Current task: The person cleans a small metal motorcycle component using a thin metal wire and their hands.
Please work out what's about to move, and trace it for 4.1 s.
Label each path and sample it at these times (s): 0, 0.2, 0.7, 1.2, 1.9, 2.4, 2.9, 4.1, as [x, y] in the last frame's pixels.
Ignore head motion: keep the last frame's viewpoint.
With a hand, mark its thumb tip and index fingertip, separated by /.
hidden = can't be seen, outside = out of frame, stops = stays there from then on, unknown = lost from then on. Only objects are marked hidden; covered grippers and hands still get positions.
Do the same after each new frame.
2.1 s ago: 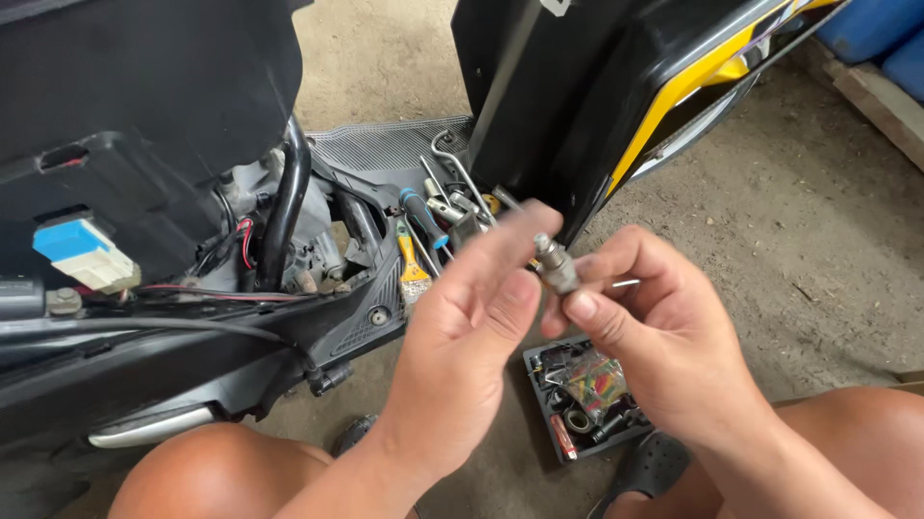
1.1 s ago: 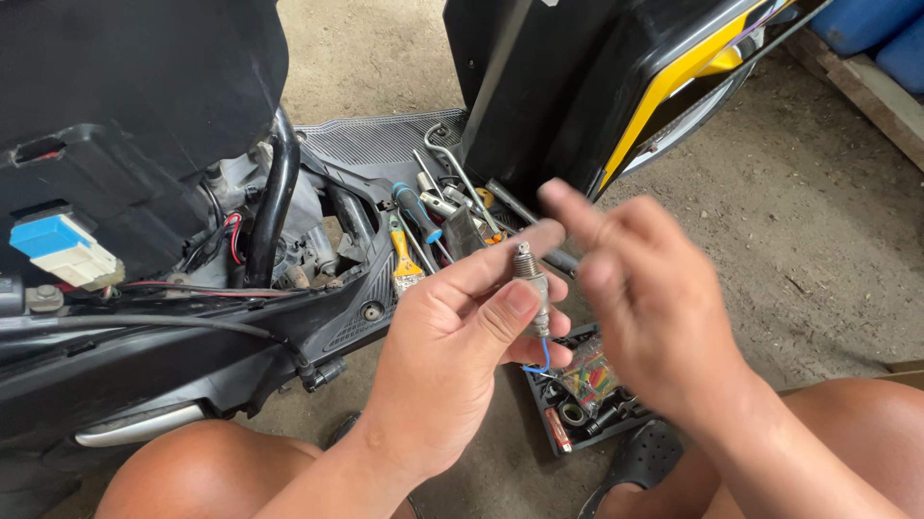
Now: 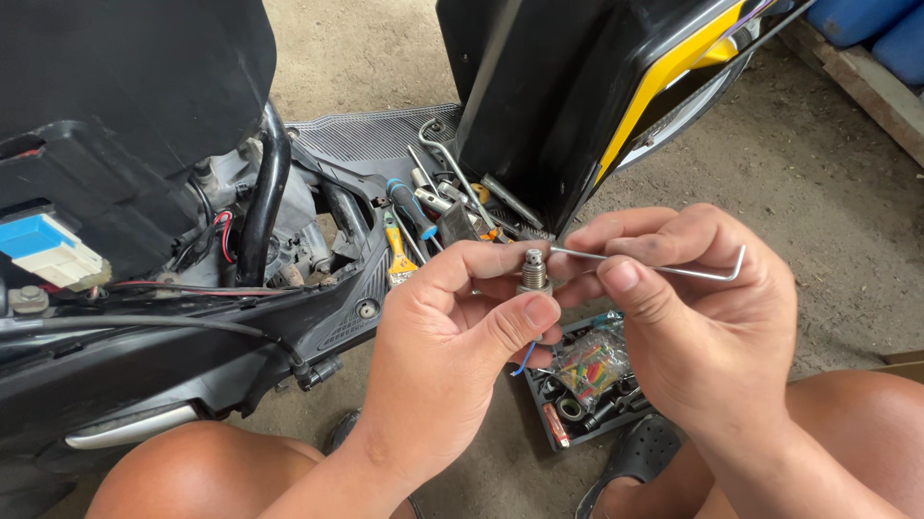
small threaded metal sensor with blue wire: [534, 285] [534, 287] [533, 289] [532, 292] [535, 289] [532, 287] [541, 304] [540, 290]
thin L-shaped metal wire: [657, 268] [659, 271] [649, 275] [645, 270] [650, 271] [651, 314] [643, 270] [649, 262]
left hand: [546, 297]/[549, 262] [547, 302]/[544, 269] [552, 301]/[547, 276] [549, 308]/[543, 283] [550, 304]/[550, 281] [554, 304]/[548, 288] [556, 325]/[556, 301] [557, 310]/[558, 289]
right hand: [622, 267]/[632, 278] [627, 271]/[645, 281] [610, 275]/[632, 293] [603, 268]/[627, 274] [602, 275]/[620, 278] [582, 283]/[626, 313] [604, 280]/[628, 283] [608, 274]/[624, 275]

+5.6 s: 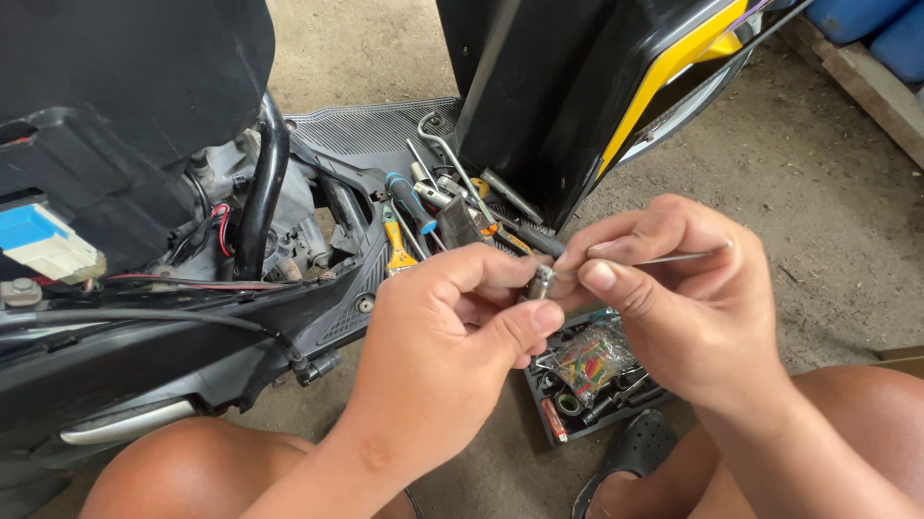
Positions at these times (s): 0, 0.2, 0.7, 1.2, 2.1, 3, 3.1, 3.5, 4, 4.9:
small threaded metal sensor with blue wire: [537, 287] [532, 281] [539, 297] [526, 276] [507, 269] [509, 267] [507, 261] [507, 257] [521, 275] [534, 278]
thin L-shaped metal wire: [650, 261] [648, 305] [637, 271] [648, 250] [582, 294] [586, 295] [630, 232] [649, 243] [655, 241] [653, 275]
left hand: [557, 314]/[550, 291] [554, 303]/[538, 278] [550, 313]/[538, 292] [544, 292]/[535, 268] [517, 280]/[510, 232] [508, 286]/[506, 248] [509, 280]/[509, 242] [507, 262]/[522, 248] [517, 267]/[535, 252] [532, 280]/[547, 261]
right hand: [597, 272]/[627, 276] [585, 273]/[623, 298] [591, 275]/[626, 294] [594, 255]/[616, 272] [583, 249]/[533, 212] [557, 289]/[505, 239] [604, 234]/[550, 210] [685, 192]/[607, 225] [627, 245]/[625, 246] [612, 268]/[622, 279]

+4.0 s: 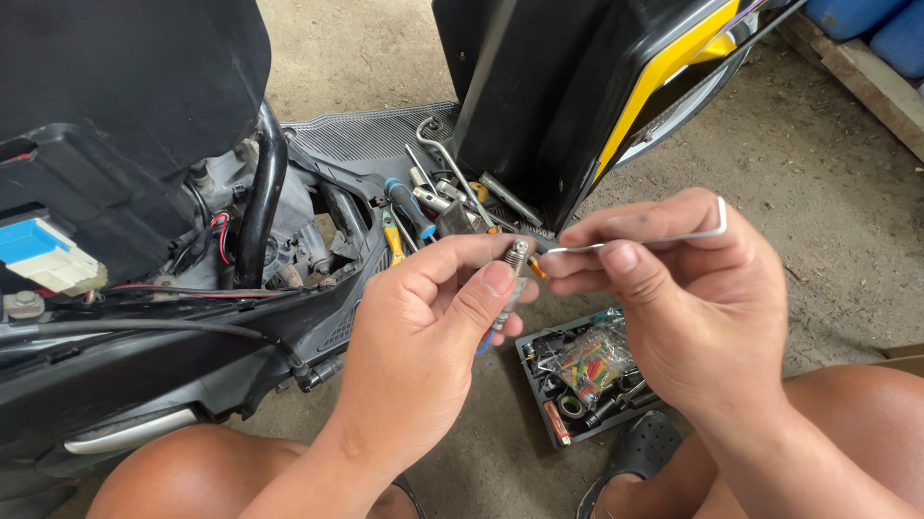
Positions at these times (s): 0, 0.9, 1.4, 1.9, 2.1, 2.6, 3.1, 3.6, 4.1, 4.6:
small threaded metal sensor with blue wire: [511, 278] [523, 281] [527, 283] [529, 284] [521, 279] [522, 286] [530, 291] [525, 278] stops
thin L-shaped metal wire: [642, 242] [640, 277] [637, 274] [639, 267] [630, 278] [650, 261] [641, 267] [624, 299] [624, 299] [624, 289]
left hand: [506, 270]/[525, 255] [521, 283]/[537, 264] [533, 299]/[534, 275] [532, 298]/[526, 272] [532, 297]/[526, 276] [510, 277]/[529, 257] [525, 287]/[531, 267] [532, 296]/[526, 271] [533, 299]/[518, 273] [529, 289]/[518, 265]
right hand: [615, 247]/[613, 248] [599, 270]/[609, 281] [590, 272]/[606, 278] [583, 273]/[602, 282] [583, 270]/[601, 277] [612, 261]/[630, 266] [602, 265]/[614, 267] [582, 280]/[605, 290] [572, 282]/[592, 291] [570, 281]/[591, 287]

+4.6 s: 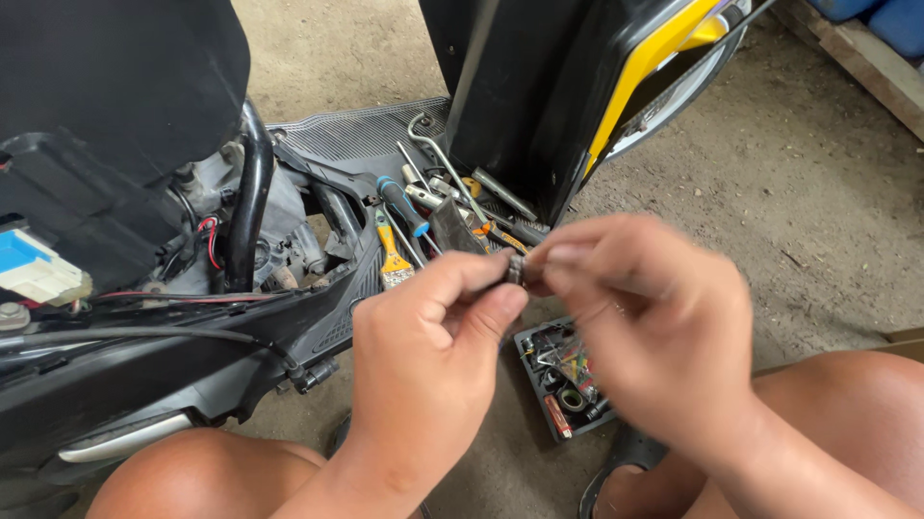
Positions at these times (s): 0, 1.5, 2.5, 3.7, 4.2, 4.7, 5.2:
small threaded metal sensor with blue wire: [513, 274] [514, 287] [496, 264] [514, 297] [514, 214] [513, 225] [495, 251]
thin L-shaped metal wire: [614, 284] [618, 262] [589, 266] [563, 347] [503, 382] [481, 395] [490, 392]
left hand: [519, 286]/[507, 262] [531, 299]/[509, 286] [495, 266]/[489, 250] [497, 261]/[515, 288] [489, 208]/[498, 229] [513, 234]/[518, 221] [487, 217]/[498, 231]
right hand: [560, 276]/[580, 282] [569, 263]/[585, 268] [568, 274]/[530, 267] [546, 296]/[549, 285] [540, 209]/[530, 157] [494, 356]/[491, 355] [487, 377]/[487, 378]

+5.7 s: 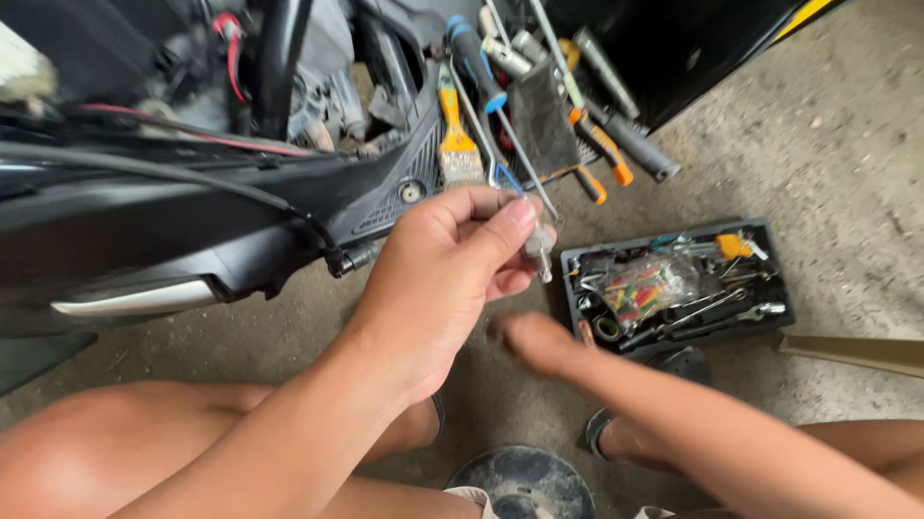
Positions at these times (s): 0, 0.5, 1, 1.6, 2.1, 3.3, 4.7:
small threaded metal sensor with blue wire: [536, 242] [540, 216] [532, 258] [529, 260] [527, 261] [538, 269] [531, 266]
thin L-shaped metal wire: [531, 350] [645, 209] [665, 287] [663, 297] [657, 334] [677, 303] [672, 300]
left hand: [526, 207]/[541, 219] [542, 223]/[541, 190] [532, 277]/[542, 222] [535, 281]/[539, 229] [537, 285]/[541, 236] [536, 287]/[552, 227] [543, 299]/[528, 240]
right hand: [514, 351]/[492, 338] [623, 227]/[614, 232] [631, 306]/[618, 300] [612, 313]/[607, 305] [586, 321]/[593, 309] [630, 320]/[633, 316] [635, 312]/[638, 317]

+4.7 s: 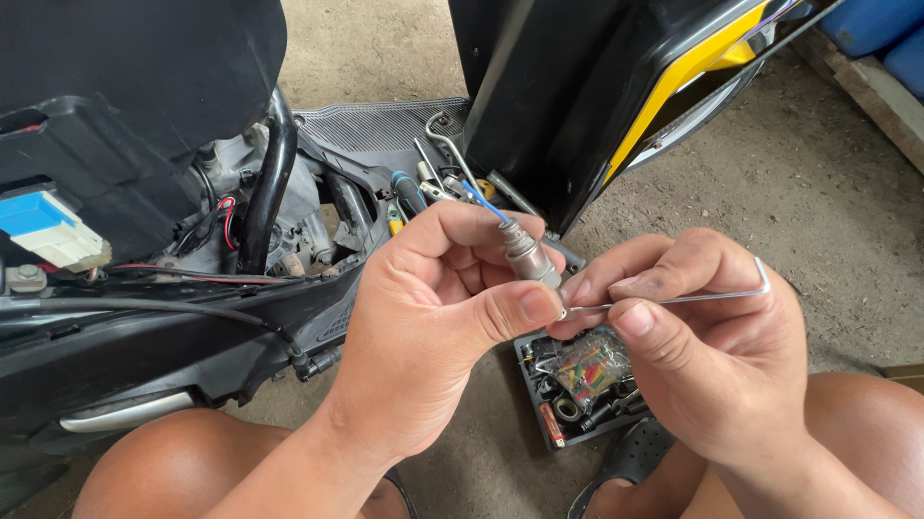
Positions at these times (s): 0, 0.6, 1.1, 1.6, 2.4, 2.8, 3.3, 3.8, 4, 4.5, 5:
thin L-shaped metal wire: [673, 300] [666, 302] [662, 305] [661, 308] [668, 320] [666, 323] [655, 296] [637, 364] [643, 295] [670, 303] [658, 307]
left hand: [542, 297]/[528, 238] [543, 301]/[518, 243] [544, 297]/[511, 250] [536, 291]/[525, 248] [530, 284]/[543, 229] [536, 288]/[543, 238] [538, 287]/[531, 255] [536, 282]/[527, 251] [542, 286]/[548, 252] [514, 259]/[537, 216] [516, 262]/[542, 219]
right hand: [634, 312]/[637, 317] [628, 319]/[631, 323] [620, 321]/[622, 322] [618, 319]/[621, 324] [621, 336]/[625, 320] [611, 331]/[620, 325] [592, 311]/[607, 311] [567, 308]/[584, 319] [589, 312]/[606, 311] [616, 318]/[622, 314] [603, 319]/[621, 318]

